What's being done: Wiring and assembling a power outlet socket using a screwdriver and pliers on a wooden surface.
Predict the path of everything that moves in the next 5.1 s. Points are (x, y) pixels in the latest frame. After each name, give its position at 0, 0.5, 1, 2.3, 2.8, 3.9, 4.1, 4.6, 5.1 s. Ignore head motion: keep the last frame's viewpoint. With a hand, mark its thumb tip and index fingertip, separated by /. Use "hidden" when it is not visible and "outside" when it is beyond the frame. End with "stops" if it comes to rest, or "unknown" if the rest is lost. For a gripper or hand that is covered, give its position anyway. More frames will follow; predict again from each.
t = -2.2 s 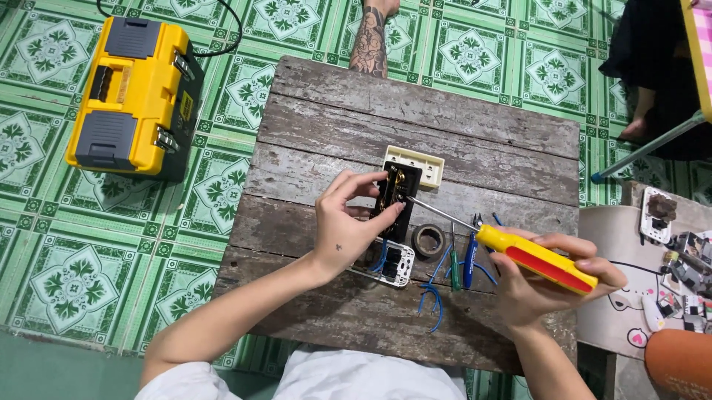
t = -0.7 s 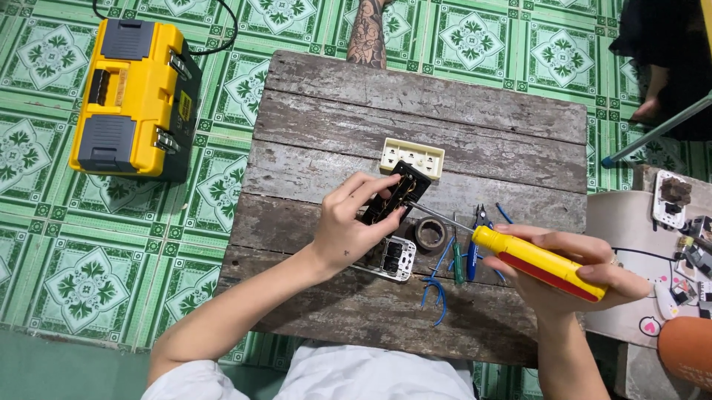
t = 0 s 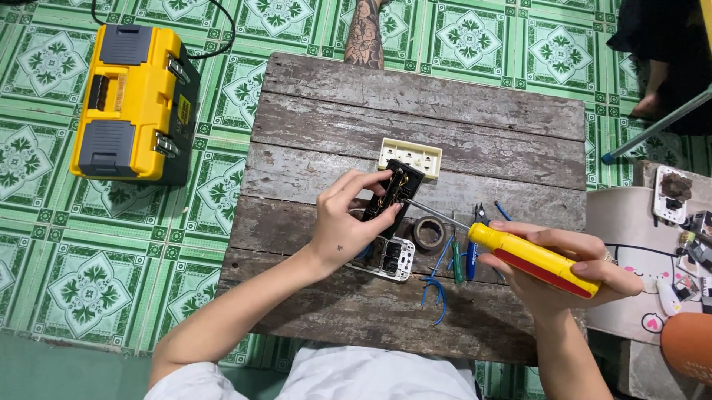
yellow and red screwdriver: (505, 247) (525, 233) (518, 231) (541, 207) (544, 209) (527, 259) (518, 258) (497, 262) (490, 259)
left hand: (394, 207)/(391, 174) (394, 206)/(405, 189) (401, 208)/(409, 199) (398, 203)/(385, 136) (374, 197)/(395, 166) (383, 201)/(392, 186) (382, 199)/(393, 185) (384, 201)/(397, 193) (384, 202)/(400, 194)
right hand: (485, 265)/(578, 268) (515, 250)/(610, 242) (507, 247)/(601, 238) (526, 217)/(616, 209) (539, 217)/(617, 209) (501, 265)/(610, 283) (494, 274)/(597, 290) (477, 274)/(570, 299) (472, 269)/(558, 296)

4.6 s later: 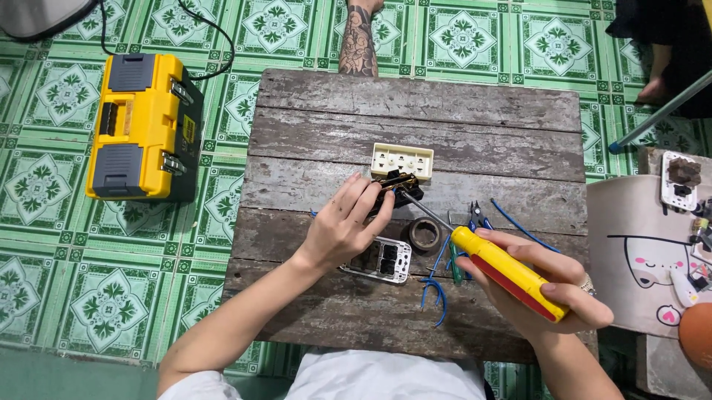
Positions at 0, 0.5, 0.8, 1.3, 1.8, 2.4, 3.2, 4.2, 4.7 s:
yellow and red screwdriver: (485, 254) (479, 252) (477, 252) (470, 249) (466, 255) (467, 254) (480, 249) (490, 232) (499, 233)
left hand: (379, 201)/(389, 193) (379, 203)/(392, 193) (377, 203)/(390, 195) (390, 211)/(381, 199) (384, 206)/(388, 186) (385, 204)/(384, 183) (385, 201)/(389, 190) (384, 198)/(378, 190) (383, 194)/(380, 175)
right hand: (468, 267)/(557, 287) (464, 263)/(546, 285) (460, 262)/(542, 279) (452, 265)/(533, 281) (449, 274)/(530, 293) (450, 277)/(531, 291) (467, 263)/(552, 270) (477, 248)/(560, 239) (482, 248)/(568, 254)

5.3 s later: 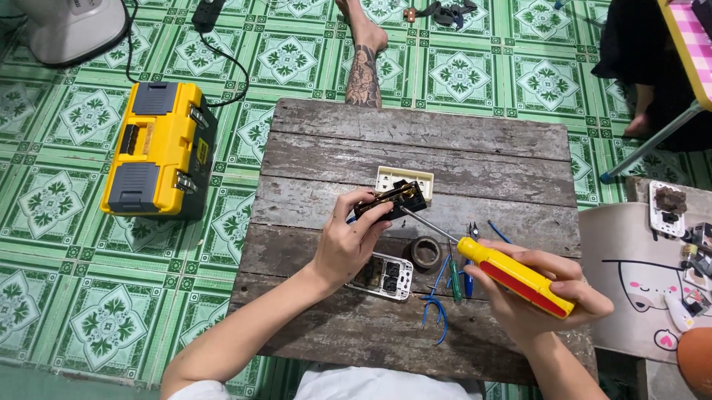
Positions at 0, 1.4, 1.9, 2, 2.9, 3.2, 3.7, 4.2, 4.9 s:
yellow and red screwdriver: (489, 261) (450, 281) (432, 237) (430, 232) (429, 227) (430, 228) (434, 232) (433, 232) (432, 226)
black socket base with brass contacts: (392, 203) (391, 200) (358, 178) (356, 175) (361, 176) (366, 177) (368, 181) (367, 183) (369, 187)
left hand: (388, 220)/(389, 203) (390, 220)/(391, 206) (362, 195)/(352, 193) (360, 194)/(349, 191) (364, 200)/(357, 190) (368, 199)/(354, 187) (370, 196)/(358, 175) (369, 198)/(358, 178) (374, 204)/(363, 181)
right hand: (474, 275)/(557, 283) (433, 292)/(501, 324) (440, 263)/(461, 257) (435, 253)/(453, 239) (428, 243)/(446, 230) (422, 249)/(447, 222) (425, 246)/(445, 223) (429, 253)/(446, 221) (434, 238)/(441, 216)

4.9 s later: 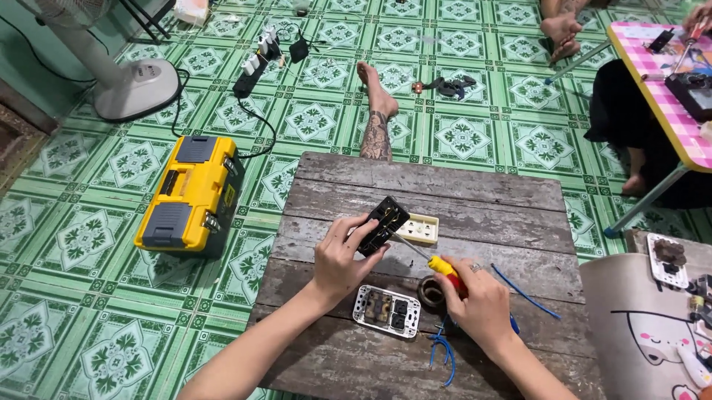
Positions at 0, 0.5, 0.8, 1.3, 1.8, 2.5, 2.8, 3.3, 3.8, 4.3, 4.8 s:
right hand: (440, 276)/(446, 255) (434, 280)/(445, 258) (435, 281)/(442, 261) (435, 280)/(440, 261) (431, 280)/(437, 258) (429, 285)/(445, 259) (431, 285)/(443, 266) (432, 283)/(439, 266) (431, 283)/(438, 265) (434, 288)/(447, 270) (434, 285)/(448, 270)

